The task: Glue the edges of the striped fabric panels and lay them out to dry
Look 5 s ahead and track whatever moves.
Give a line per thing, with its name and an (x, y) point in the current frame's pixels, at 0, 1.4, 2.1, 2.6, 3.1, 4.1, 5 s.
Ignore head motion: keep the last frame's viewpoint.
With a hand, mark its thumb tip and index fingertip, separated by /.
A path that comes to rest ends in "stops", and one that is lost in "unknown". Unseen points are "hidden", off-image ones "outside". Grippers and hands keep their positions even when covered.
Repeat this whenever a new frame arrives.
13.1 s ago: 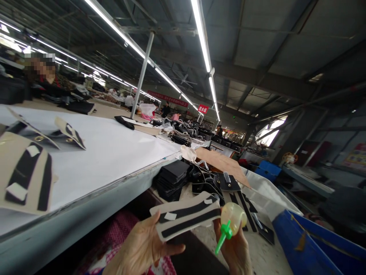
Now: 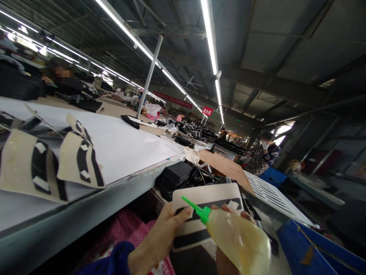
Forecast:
glue bottle with green nozzle: (236, 240) hidden (216, 239) hidden hidden (242, 224) (247, 233)
beige and black striped panel: (206, 214) (198, 212) (196, 211) (194, 212) (194, 215) (191, 218) (192, 220)
left hand: (199, 204)/(203, 201) (197, 209)/(201, 209) (191, 208)/(195, 204) (188, 209)/(190, 203) (184, 210)/(186, 200) (181, 210)/(184, 199) (180, 213)/(184, 205)

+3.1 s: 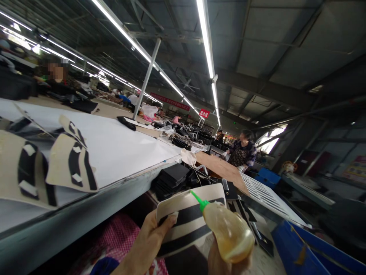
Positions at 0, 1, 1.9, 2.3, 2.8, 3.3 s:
glue bottle with green nozzle: hidden (237, 226) (242, 235) (247, 222) (245, 221) (260, 227)
left hand: (180, 213)/(181, 202) (176, 213)/(180, 202) (175, 216)/(180, 208) (175, 215)/(179, 206) (173, 213)/(177, 202) (172, 211)/(175, 204)

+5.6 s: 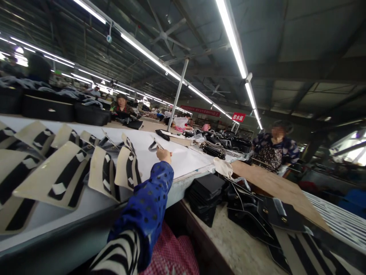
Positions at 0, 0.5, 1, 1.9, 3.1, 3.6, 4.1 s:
glue bottle with green nozzle: hidden outside (299, 231) outside (246, 243) outside outside
beige and black striped panel: (158, 146) (153, 147) (147, 148) stops
beige and black striped panel: (300, 252) (300, 252) (300, 252) (249, 245) hidden (236, 258) hidden

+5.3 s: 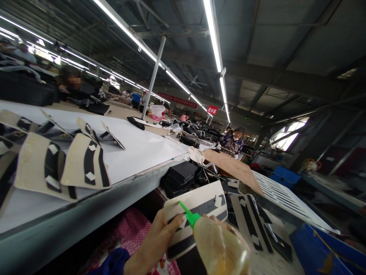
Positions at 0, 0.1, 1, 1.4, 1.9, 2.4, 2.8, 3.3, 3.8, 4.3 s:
glue bottle with green nozzle: (219, 246) (220, 246) (225, 243) (232, 239) (245, 227) (249, 232) (257, 227) (261, 228) (231, 248) (239, 231)
beige and black striped panel: (194, 217) (197, 218) (195, 223) (194, 223) (192, 224) (191, 226) (191, 227) (192, 227) (192, 226) (189, 224)
left hand: (190, 214)/(192, 209) (192, 217)/(195, 212) (183, 215)/(181, 211) (181, 215)/(181, 211) (181, 217)/(181, 216) (183, 218)/(183, 215) (183, 217)/(185, 214) (184, 218)/(185, 214) (184, 215)/(179, 214) (181, 217)/(176, 214)

